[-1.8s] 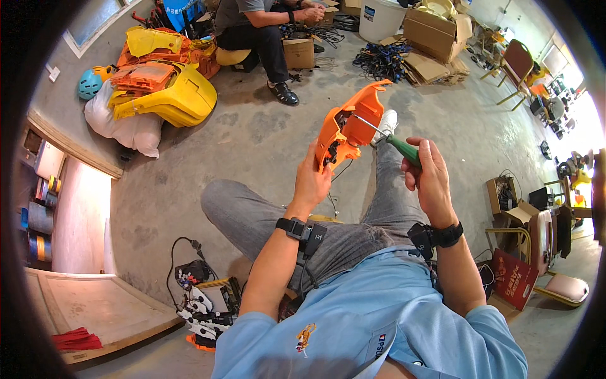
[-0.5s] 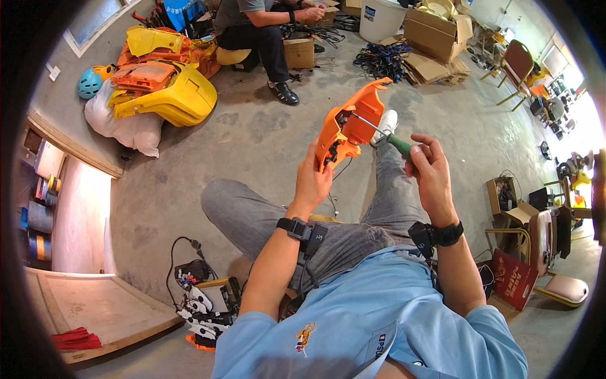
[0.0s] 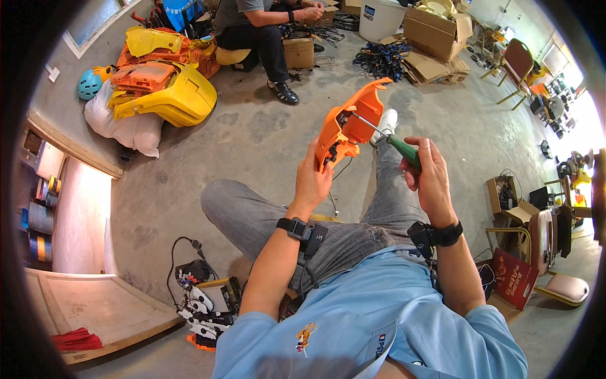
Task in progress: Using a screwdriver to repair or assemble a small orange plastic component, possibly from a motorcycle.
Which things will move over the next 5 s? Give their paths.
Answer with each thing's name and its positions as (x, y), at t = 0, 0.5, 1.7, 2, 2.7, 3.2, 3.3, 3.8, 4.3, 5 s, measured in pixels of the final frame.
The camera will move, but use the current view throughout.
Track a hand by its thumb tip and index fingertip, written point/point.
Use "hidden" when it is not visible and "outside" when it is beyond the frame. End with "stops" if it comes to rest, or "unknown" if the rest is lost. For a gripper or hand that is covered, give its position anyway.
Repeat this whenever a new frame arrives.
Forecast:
orange plastic housing: (352, 123) (351, 123) (351, 122) (351, 120) (357, 137) stops
green-handled screwdriver: (390, 138) (389, 137) (385, 143) (401, 138) (389, 116) (390, 118) stops
black light module with cable: (336, 135) (336, 134) (336, 134) (335, 133) (348, 145) (353, 141) stops
right hand: (413, 150)/(407, 141) (414, 149)/(408, 141) (402, 160)/(397, 145) (414, 151)/(402, 140) (368, 121)/(367, 121) (369, 125)/(371, 127) (370, 125)/(374, 126) (373, 123)/(372, 126) (372, 123)/(369, 126) (369, 125)/(370, 131)

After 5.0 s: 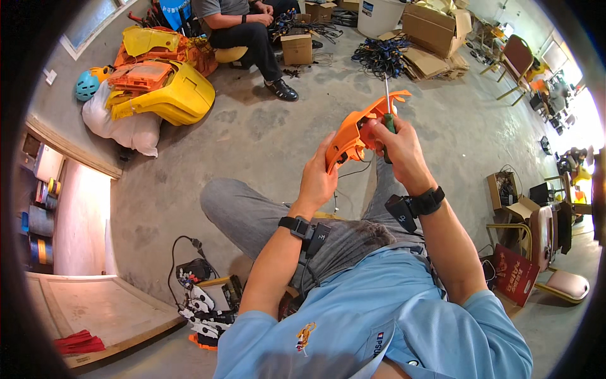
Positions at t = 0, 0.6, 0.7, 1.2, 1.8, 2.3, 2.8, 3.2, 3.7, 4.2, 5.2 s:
green-handled screwdriver: (388, 117) (387, 117) (386, 117) (386, 117) (385, 118) (385, 118) (386, 119) (386, 118) (389, 118) (387, 117) (377, 129)
black light module with cable: (353, 139) (353, 139) (353, 139) (353, 139) (353, 139) (353, 139) (352, 140) (353, 141) (354, 141) (353, 142) (337, 135)
right hand: (369, 122)/(370, 128) (370, 119)/(369, 126) (370, 119)/(369, 126) (371, 118)/(369, 128) (371, 118)/(368, 127) (372, 119)/(367, 127) (373, 118)/(367, 127) (371, 119)/(368, 127) (368, 124)/(372, 127) (370, 123)/(371, 126) (366, 137)/(369, 143)

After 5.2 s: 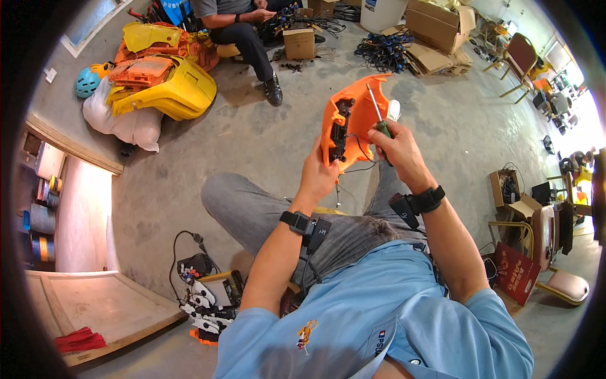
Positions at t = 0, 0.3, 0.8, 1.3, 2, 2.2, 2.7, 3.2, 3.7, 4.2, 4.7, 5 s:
orange plastic housing: (354, 121) (341, 118) (325, 114) (316, 113) (316, 116) (325, 120) (347, 123) (325, 113) (346, 116) (357, 123) (334, 125) (330, 127)
green-handled screwdriver: (382, 124) (374, 139) (374, 143) (365, 159) (375, 136) (369, 123) (357, 127) (391, 131) (383, 134) (373, 138) (389, 142) (384, 141)
black light module with cable: (340, 130) (329, 127) (314, 123) (307, 122) (310, 124) (318, 127) (338, 133) (361, 141) (352, 141) (357, 149) (369, 148) (364, 148)
left hand: (337, 158)/(333, 136) (336, 160)/(330, 138) (331, 153)/(328, 137) (327, 149)/(322, 133) (328, 150)/(324, 136) (334, 156)/(330, 139) (346, 164)/(340, 143) (330, 145)/(328, 134) (338, 148)/(344, 140) (347, 156)/(346, 145) (339, 152)/(318, 142) (345, 161)/(326, 140)
right hand: (370, 131)/(372, 138) (366, 149)/(369, 153) (366, 157)/(368, 159) (361, 174)/(365, 171) (368, 147)/(372, 146) (362, 134)/(365, 131) (347, 138)/(353, 134) (376, 133)/(368, 133) (368, 131)/(359, 131) (366, 128)/(352, 142) (376, 138)/(364, 133) (367, 148)/(361, 142)

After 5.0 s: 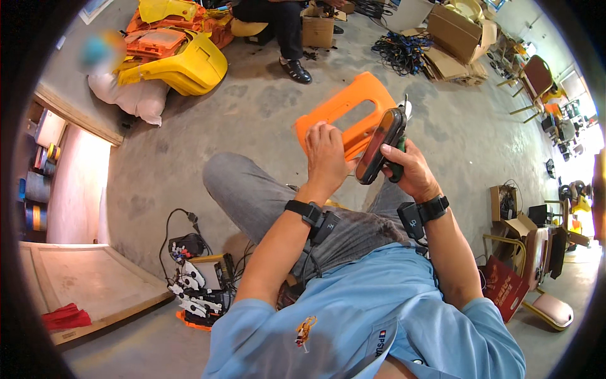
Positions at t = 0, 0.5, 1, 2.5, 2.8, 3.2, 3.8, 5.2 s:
orange plastic housing: (346, 118) (363, 128) (372, 144) (374, 139) (370, 136) (370, 131) (371, 134) (372, 122)
green-handled screwdriver: (401, 140) (418, 143) (428, 154) (432, 156) (420, 139) (413, 133) (410, 134) (434, 133)
black light module with cable: (380, 145) (401, 143) (414, 159) (419, 153) (403, 144) (396, 135) (390, 134) (411, 132)
left hand: (356, 155)/(340, 131) (365, 162)/(352, 118) (354, 143)/(337, 126) (366, 156)/(351, 131) (350, 142)/(330, 122) (370, 175)/(366, 148) (375, 176)/(363, 149) (358, 154)/(357, 142)
right hand: (384, 145)/(377, 138) (408, 138)/(398, 135) (422, 161)/(406, 145) (425, 153)/(414, 144) (403, 145)/(399, 141) (395, 131)/(394, 131) (399, 121)/(394, 124) (420, 120)/(413, 125)

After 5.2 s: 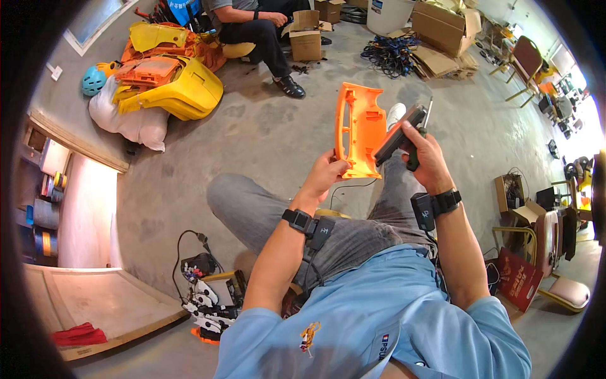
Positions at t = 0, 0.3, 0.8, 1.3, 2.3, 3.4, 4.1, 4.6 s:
orange plastic housing: (361, 131) (371, 136) (383, 137) (384, 138) (384, 142) (385, 144) stops
green-handled screwdriver: (421, 134) (408, 136) (398, 128) (392, 124) (384, 131) (383, 141) stops
black light module with cable: (399, 135) (386, 140) (377, 136) (374, 136) (370, 141) (370, 142) (373, 146) (371, 148)
left hand: (350, 163)/(349, 151) (349, 170)/(349, 148) (353, 177)/(356, 146) (352, 176)/(355, 145) (350, 180)/(353, 147) (351, 177)/(356, 145) (359, 176)/(363, 146) (358, 181)/(363, 144)
right hand: (405, 123)/(400, 128) (388, 132)/(384, 132) (376, 126)/(379, 130) (369, 124)/(383, 131) (369, 129)/(384, 131) (373, 144)/(378, 130) (378, 140)/(377, 139) (379, 140)/(376, 138)

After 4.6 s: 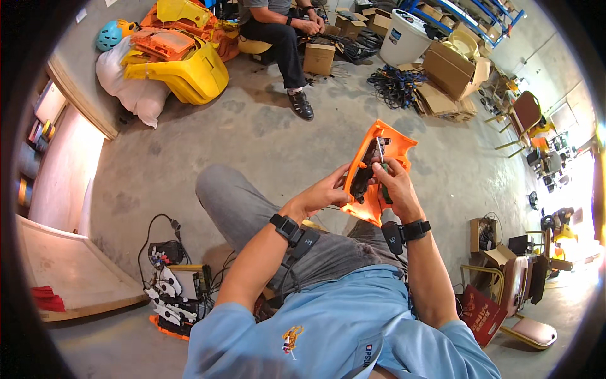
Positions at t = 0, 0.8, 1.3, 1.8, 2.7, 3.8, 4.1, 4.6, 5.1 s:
orange plastic housing: (378, 171) (377, 167) (376, 169) (368, 169) (367, 164) (374, 167) (371, 167) (366, 165) (352, 142)
green-handled screwdriver: (383, 167) (383, 164) (382, 166) (374, 170) (377, 169) (380, 167) (377, 169) (371, 172) (396, 176)
black light module with cable: (366, 171) (367, 164) (367, 166) (356, 165) (356, 161) (360, 165) (357, 165) (352, 164) (338, 144)
left hand: (348, 199)/(359, 165) (340, 198)/(351, 163) (349, 188)/(351, 163) (345, 191)/(350, 172) (345, 192)/(350, 166) (353, 192)/(354, 166) (352, 194)/(352, 159) (347, 188)/(347, 163) (334, 173)/(334, 149)
right hand: (376, 164)/(373, 162) (368, 165)/(374, 167) (364, 164)/(372, 166) (358, 173)/(368, 170) (361, 166)/(363, 166) (362, 163)/(370, 169) (361, 164)/(367, 169) (359, 168)/(368, 167) (383, 171)/(384, 172)

